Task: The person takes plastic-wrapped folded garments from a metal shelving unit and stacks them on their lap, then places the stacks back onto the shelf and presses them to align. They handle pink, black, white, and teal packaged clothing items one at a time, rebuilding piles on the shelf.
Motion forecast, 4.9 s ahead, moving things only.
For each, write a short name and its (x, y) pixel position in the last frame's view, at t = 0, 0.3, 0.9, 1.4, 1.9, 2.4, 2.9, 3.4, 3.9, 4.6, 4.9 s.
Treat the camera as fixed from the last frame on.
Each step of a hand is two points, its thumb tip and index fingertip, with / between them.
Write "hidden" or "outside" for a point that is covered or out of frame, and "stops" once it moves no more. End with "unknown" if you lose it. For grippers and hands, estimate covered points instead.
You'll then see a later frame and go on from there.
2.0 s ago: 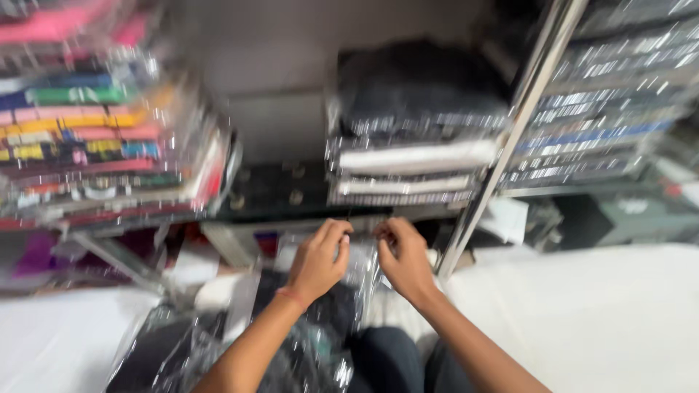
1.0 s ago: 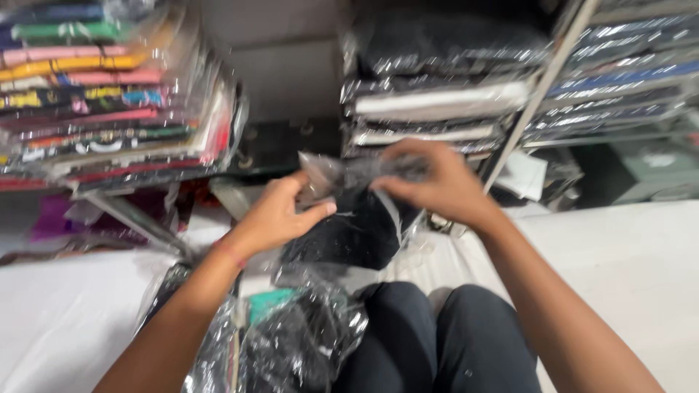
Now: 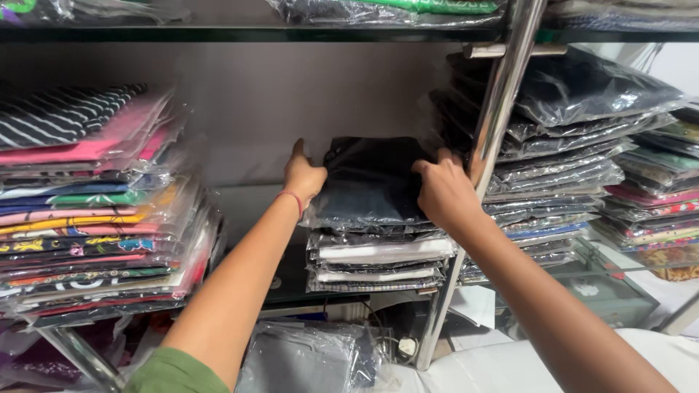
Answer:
dark navy garment in plastic bag: (369, 183) (375, 205) (375, 205) (375, 205) (375, 205) (375, 205) (375, 205) (375, 205) hidden hidden hidden
grey garment in plastic bag: (300, 362) (300, 362) (295, 377) (284, 381) (342, 382) (358, 178) (378, 175) (377, 220) stops
white garment in plastic bag: hidden hidden hidden hidden hidden (307, 355) (307, 355) (307, 355) (298, 365) (375, 363) (412, 379)
left hand: (325, 165)/(302, 127) (299, 165)/(289, 158) (287, 386)/(297, 358) (277, 386)/(281, 342) (329, 314)/(331, 297) (310, 108)/(313, 114) (344, 150)/(333, 140) (290, 292)/(291, 288) (298, 390)/(304, 379) (356, 356)/(357, 301) (386, 360)/(383, 350)
right hand: (433, 186)/(415, 169) (429, 191)/(419, 175) (321, 385)/(344, 381) (324, 368)/(331, 361) (357, 290)/(355, 285) (432, 180)/(436, 121) (445, 186)/(437, 180) (361, 359)/(356, 347) (355, 381)/(403, 380) (390, 364)/(365, 362) (465, 346)/(481, 297)

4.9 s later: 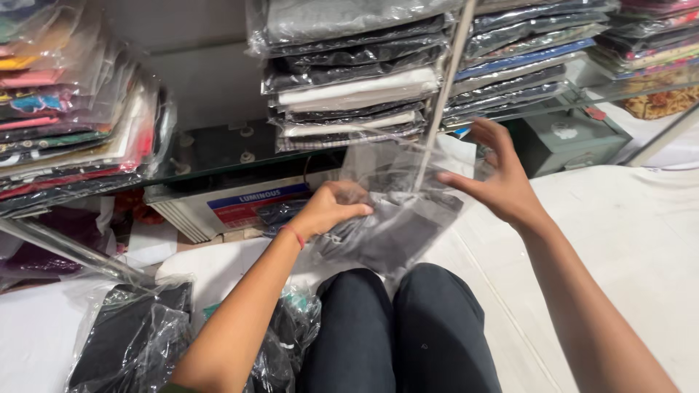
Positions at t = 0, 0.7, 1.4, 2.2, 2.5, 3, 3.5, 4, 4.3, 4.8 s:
white garment in plastic bag: (393, 218) (381, 269) (387, 272) outside outside outside outside stops
navy pinstriped garment in plastic bag: (282, 216) (282, 216) (282, 216) (282, 216) (282, 216) (282, 216) (309, 207) (306, 212) (309, 191) (372, 232)
left hand: (369, 212)/(366, 205) (321, 262)/(325, 277) (329, 284)/(351, 267) outside outside outside (321, 228)/(319, 218) (318, 259)/(314, 221) (319, 220)/(310, 212) (342, 182)/(327, 174)
right hand: (446, 184)/(465, 135) (431, 252)/(425, 266) (440, 255)/(433, 261) outside outside outside (344, 216)/(368, 198) (332, 223)/(335, 224) (362, 233)/(343, 227) (404, 226)/(396, 208)

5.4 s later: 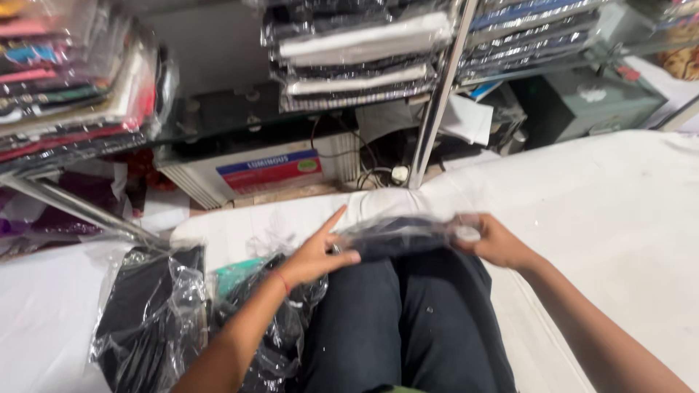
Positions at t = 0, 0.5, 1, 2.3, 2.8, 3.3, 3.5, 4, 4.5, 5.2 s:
navy pinstriped garment in plastic bag: (395, 237) (394, 243) (395, 241) outside outside outside stops
black garment in plastic bag: (273, 327) (273, 327) (273, 327) (273, 327) (273, 327) (273, 327) (273, 327) (266, 318) (275, 278) (322, 179)
left hand: (354, 256)/(344, 206) (345, 254)/(332, 230) (324, 281)/(367, 255) outside outside outside (249, 176)/(244, 159) (290, 338)/(266, 315) (253, 247)/(250, 219) (292, 162)/(291, 130)
right hand: (449, 242)/(440, 239) (455, 241)/(454, 262) (450, 240)/(447, 248) outside outside outside (297, 164)/(289, 145) (296, 300)/(318, 266) (315, 257)/(300, 243) (395, 169)/(396, 130)

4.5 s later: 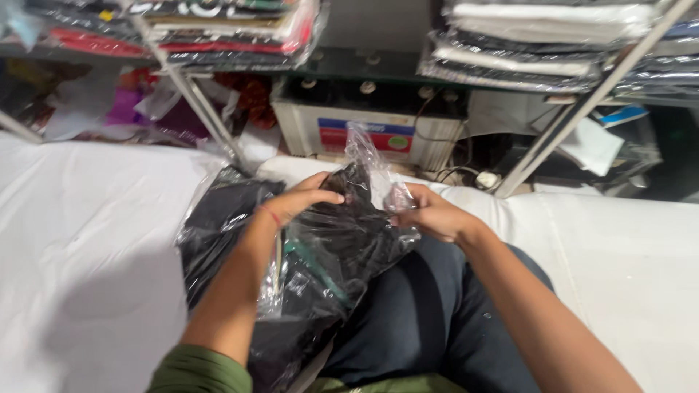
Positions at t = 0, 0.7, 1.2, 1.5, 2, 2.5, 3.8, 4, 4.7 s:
black garment in plastic bag: (349, 229) (430, 150) (448, 173) (459, 158) (453, 167) (444, 210) outside outside outside
left hand: (342, 194)/(343, 170) (413, 124)/(417, 96) (426, 143)/(428, 120) (422, 135)/(418, 132) (391, 113)/(390, 133) (380, 206)/(414, 193) outside outside (356, 102)/(355, 97)
right hand: (395, 223)/(385, 205) (510, 163)/(517, 127) (516, 143)/(512, 137) (542, 133)/(527, 153) (550, 116)/(529, 131) (512, 167)/(515, 177) outside outside (423, 119)/(421, 105)

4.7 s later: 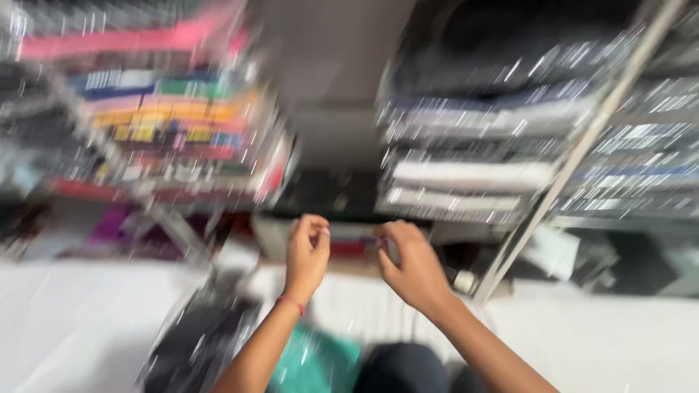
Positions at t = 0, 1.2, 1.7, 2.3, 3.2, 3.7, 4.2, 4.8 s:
black garment with red logo in plastic bag: hidden outside (241, 385) (377, 318) (450, 360) (447, 364) (440, 366) (497, 286)
left hand: (325, 230)/(324, 225) (241, 365)/(242, 321) (294, 318)/(291, 301) (321, 375)/(336, 329) (387, 346)/(390, 341) (389, 337)/(386, 352) (369, 373)/(408, 355) (379, 171)/(396, 171)
right hand: (383, 252)/(380, 237) (283, 357)/(276, 348) (304, 328)/(290, 288) (425, 299)/(414, 291) outside/(481, 368) (505, 391)/outside (508, 373)/(506, 390) (596, 327)/(526, 256)

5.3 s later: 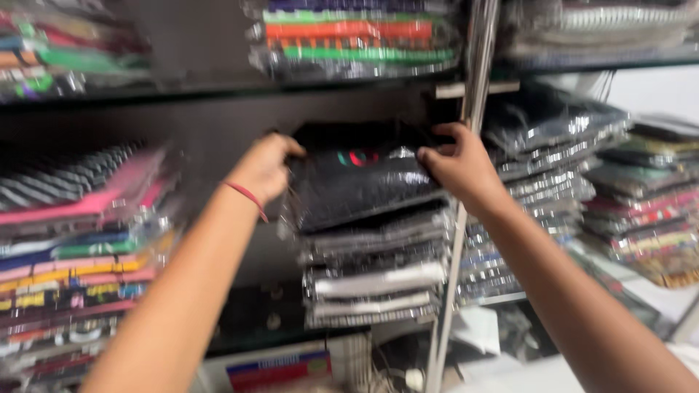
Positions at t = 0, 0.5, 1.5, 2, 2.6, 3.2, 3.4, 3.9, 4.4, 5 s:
black garment with red logo in plastic bag: (360, 175) (362, 162) (359, 166) (347, 169) (348, 175) (320, 180) (330, 175) (356, 176) (372, 199) hidden
left hand: (302, 145)/(307, 134) (320, 142)/(292, 132) (310, 189)/(318, 202) (293, 211)/(311, 219) (319, 263)/(316, 249) (242, 231)/(261, 233) (242, 173)/(271, 178) (303, 160)/(333, 172) (240, 358)/(257, 357) outside
right hand: (418, 147)/(433, 125) (413, 131)/(422, 133) (365, 227)/(386, 181) (368, 163)/(379, 153) (360, 186)/(372, 172) (327, 192)/(344, 174) (339, 191)/(353, 176) (372, 186)/(383, 173) (290, 341)/(286, 325) outside

